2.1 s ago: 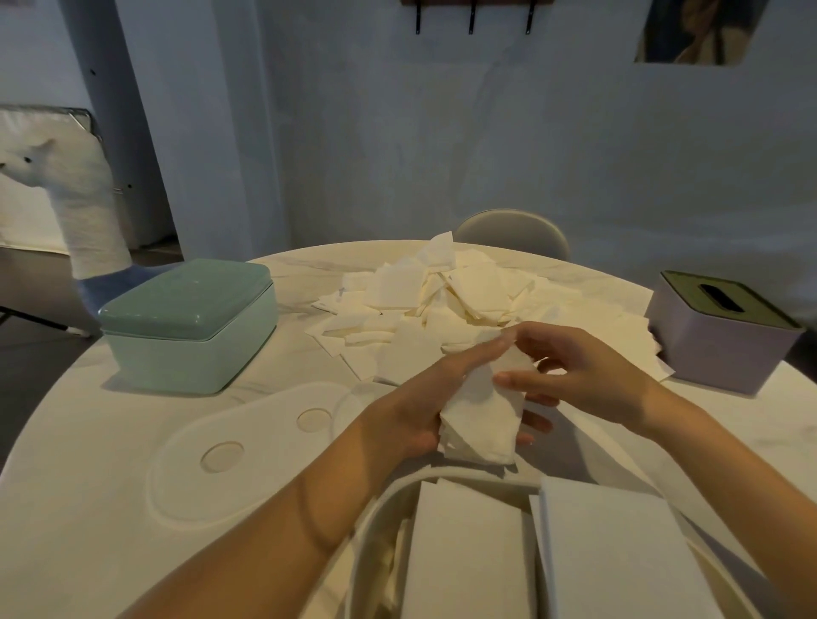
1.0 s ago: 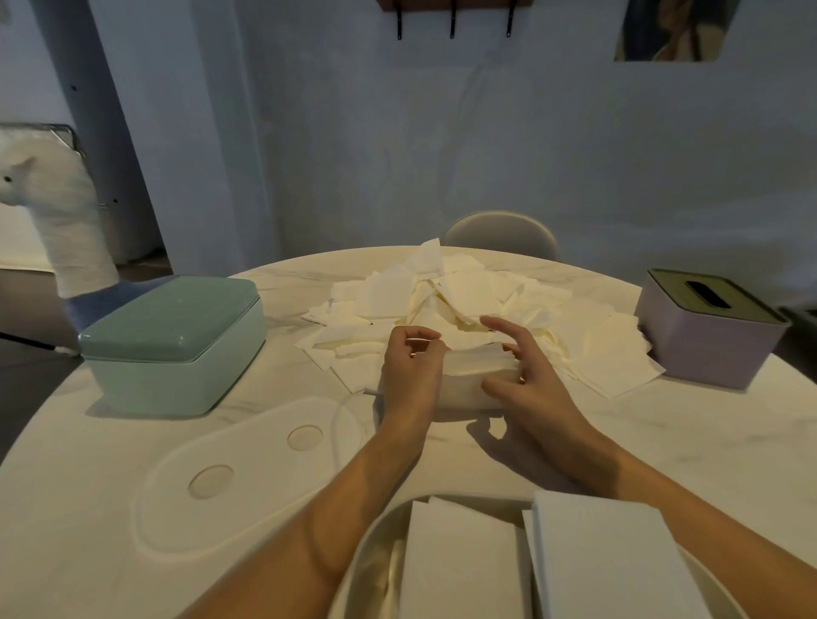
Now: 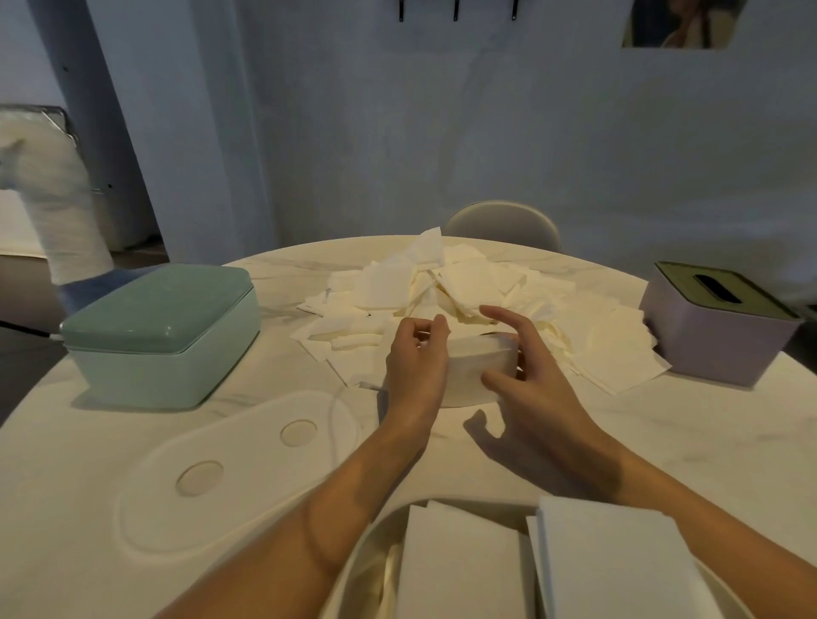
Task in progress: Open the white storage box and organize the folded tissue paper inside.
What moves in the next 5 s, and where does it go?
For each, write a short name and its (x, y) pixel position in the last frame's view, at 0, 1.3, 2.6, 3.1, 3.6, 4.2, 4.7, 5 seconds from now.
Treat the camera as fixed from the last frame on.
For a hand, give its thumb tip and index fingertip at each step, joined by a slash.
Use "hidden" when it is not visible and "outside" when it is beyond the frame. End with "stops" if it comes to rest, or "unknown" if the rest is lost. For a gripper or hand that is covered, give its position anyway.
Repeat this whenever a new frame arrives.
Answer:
stack of folded white tissues: (472, 369) (475, 408) (474, 366) (477, 398) (496, 420) (475, 396) (476, 409) (474, 393)
left hand: (436, 311)/(431, 318) (470, 324)/(520, 361) (444, 327)/(464, 322) (471, 336)/(496, 352) (473, 327)/(519, 357) (483, 362)/(490, 353) (485, 325)/(506, 354) (520, 338)/(518, 355)
right hand: (472, 381)/(487, 314) (495, 366)/(485, 348) (538, 307)/(515, 298) (539, 327)/(521, 328) (489, 354)/(489, 345) (518, 328)/(498, 311) (483, 357)/(495, 343) (493, 345)/(486, 337)

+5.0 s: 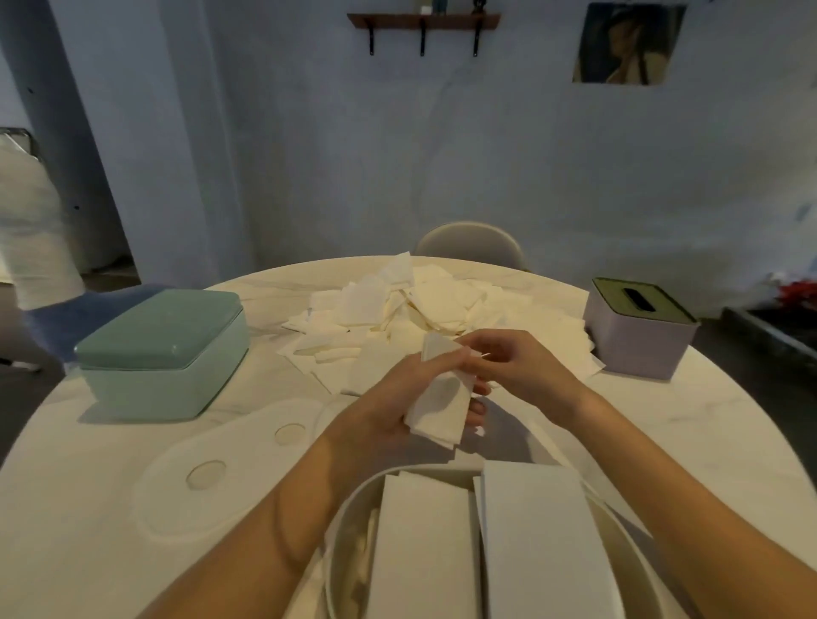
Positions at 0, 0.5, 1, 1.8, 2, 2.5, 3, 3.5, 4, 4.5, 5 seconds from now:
stack of folded white tissues: (442, 396) (432, 372) (438, 502) (439, 540) stops
stack of folded white tissues: hidden hidden hidden (483, 349) (483, 349) (489, 332) (470, 327) (473, 401) (458, 392) (462, 391) (462, 364)
left hand: (472, 345)/(474, 360) (436, 378)/(416, 358) (442, 570)/(392, 469) (412, 392)/(407, 390) (432, 357)/(428, 360) (425, 346)/(427, 348) (390, 316)/(404, 329) (447, 345)/(477, 360) (424, 336)/(450, 344) (449, 341)/(483, 361) (420, 347)/(433, 349)
right hand: (452, 351)/(447, 345) (454, 340)/(447, 350) (441, 478)/(456, 465) (493, 373)/(497, 350) (488, 372)/(492, 322) (487, 340)/(483, 317) (500, 297)/(485, 294) (466, 346)/(457, 341) (463, 366)/(469, 354) (460, 347)/(458, 338) (480, 330)/(468, 336)

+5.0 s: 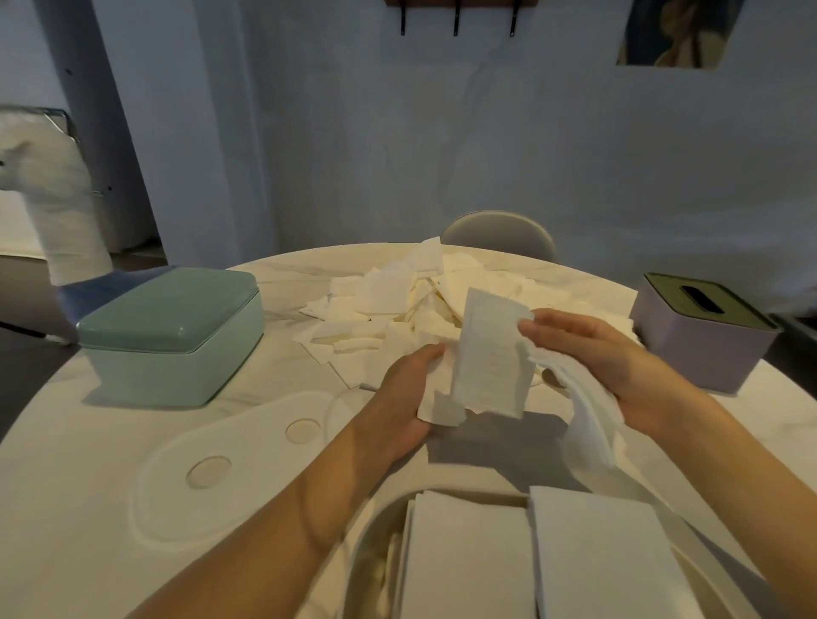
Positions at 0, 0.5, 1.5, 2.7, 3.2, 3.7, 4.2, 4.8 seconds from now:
stack of folded white tissues: (500, 364) (489, 395) (512, 346) (478, 370) (497, 386) (517, 401) (494, 393) (486, 404)
left hand: (450, 341)/(464, 344) (442, 329)/(490, 328) (473, 347)/(469, 327) (453, 310)/(448, 300) (476, 333)/(485, 345) (493, 341)/(529, 359) (456, 331)/(513, 359) (449, 341)/(504, 367)
right hand: (526, 326)/(509, 332) (488, 348)/(487, 345) (544, 308)/(530, 305) (500, 336)/(493, 337) (506, 324)/(503, 327) (516, 307)/(507, 320) (511, 344)/(499, 330) (548, 297)/(537, 288)

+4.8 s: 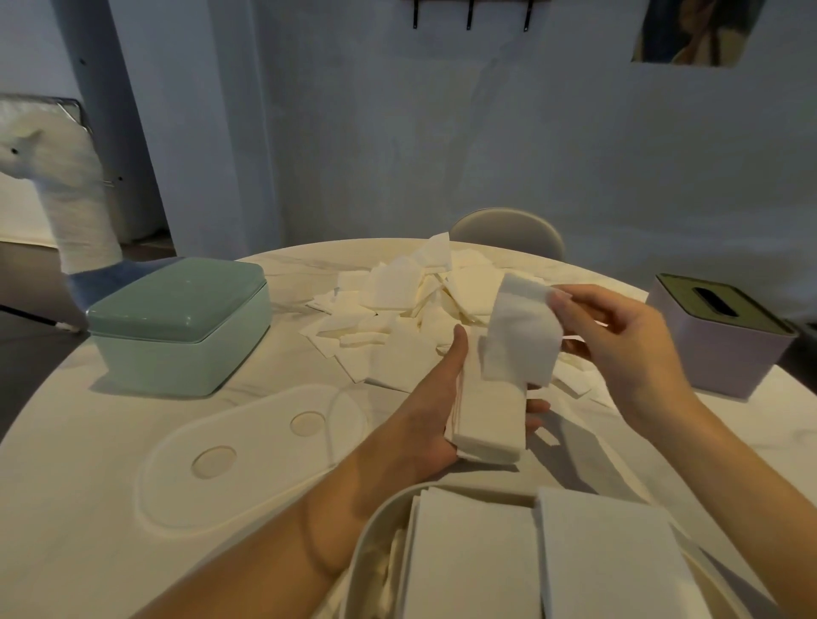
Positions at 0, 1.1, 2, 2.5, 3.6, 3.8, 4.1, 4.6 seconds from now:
stack of folded white tissues: (493, 402) (495, 411) (489, 374) (483, 382) (465, 386) (470, 387) (463, 386) (466, 398)
left hand: (456, 337)/(511, 365) (525, 392)/(530, 374) (485, 364)/(466, 343) (452, 320)/(448, 329) (433, 328)/(442, 328) (480, 383)/(466, 354) (459, 393)/(451, 358) (455, 392)/(461, 363)
right hand: (559, 295)/(548, 286) (603, 270)/(585, 269) (507, 362)/(500, 341) (477, 393)/(494, 329) (481, 380)/(473, 346) (495, 377)/(484, 347) (502, 399)/(492, 353) (510, 390)/(494, 358)

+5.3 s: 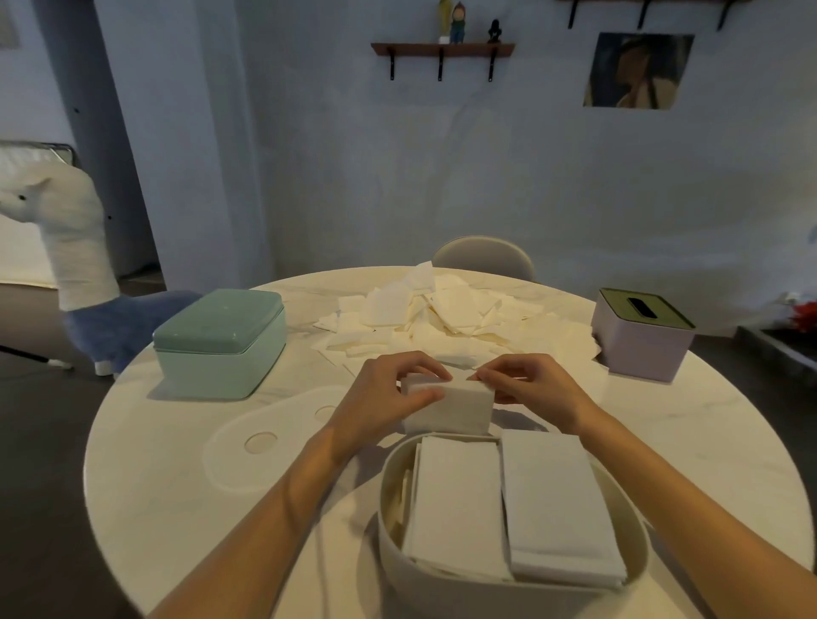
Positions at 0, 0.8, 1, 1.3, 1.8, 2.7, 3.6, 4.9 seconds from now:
stack of folded white tissues: (449, 403) (454, 363) (453, 395) (460, 465) (463, 481) (455, 487) (453, 471) hidden
white oval lid: (283, 434) (283, 434) (283, 434) (283, 434) (283, 434) (283, 434) (296, 421) (492, 476)
left hand: (444, 386)/(449, 372) (448, 374)/(428, 354) (443, 390)/(433, 384) (461, 488)/(426, 439) (477, 495)/(449, 422) (483, 533)/(479, 447) (343, 455)/(352, 409) (489, 470)/(472, 394)
right hand: (481, 374)/(473, 372) (483, 338)/(466, 334) (473, 347)/(454, 358) (461, 402)/(448, 403) (490, 417)/(482, 398) (566, 537)/(516, 440) (498, 389)/(490, 377) (553, 577)/(484, 395)

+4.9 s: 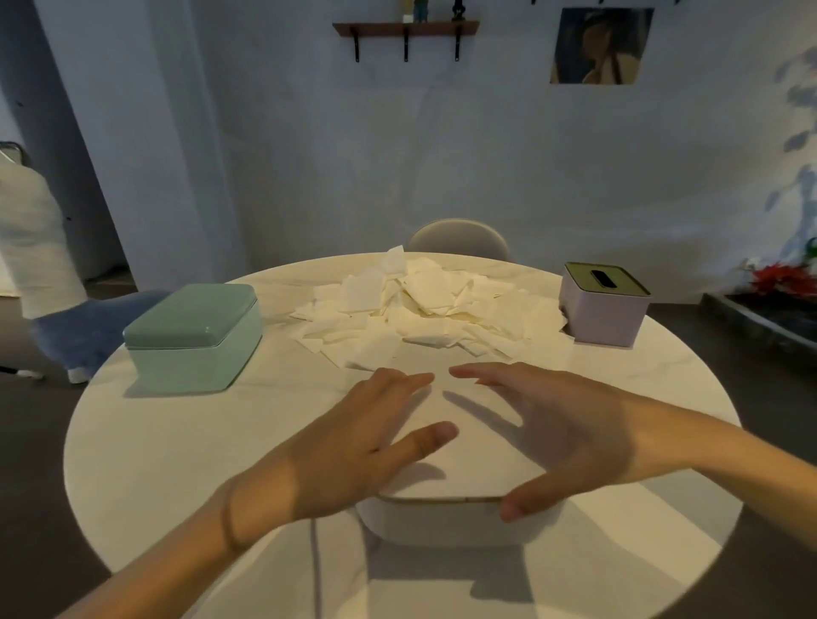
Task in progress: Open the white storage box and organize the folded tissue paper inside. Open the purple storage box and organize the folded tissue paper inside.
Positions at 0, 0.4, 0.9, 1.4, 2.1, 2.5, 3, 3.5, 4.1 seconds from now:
white oval lid: (460, 440) (464, 443) (460, 442) (456, 443) (464, 440) (457, 450) (457, 450) (483, 385) (492, 383)
white oval storage box: (460, 519) (460, 519) (460, 519) (460, 519) (460, 519) (460, 519) (460, 519) (485, 403) (481, 435)
purple storage box: (604, 313) (604, 313) (604, 313) (604, 313) (604, 313) (604, 313) (604, 313) (601, 304) (573, 273)
olive green slotted lid: (605, 278) (605, 278) (605, 278) (605, 278) (605, 278) (605, 278) (605, 278) (600, 273) (542, 237)
left hand: (450, 432)/(438, 368) (460, 446)/(444, 373) (461, 443)/(447, 372) (458, 447)/(446, 376) (461, 459)/(467, 388) (407, 364)/(412, 376) (335, 338)/(332, 337) (452, 364)/(443, 336) (449, 277)/(432, 291)
right hand: (508, 519)/(447, 366) (503, 526)/(456, 372) (491, 505)/(471, 384) (496, 503)/(472, 383) (500, 424)/(474, 383) (488, 374)/(469, 367) (446, 469)/(395, 349) (588, 325)/(606, 280) (565, 248)/(558, 241)

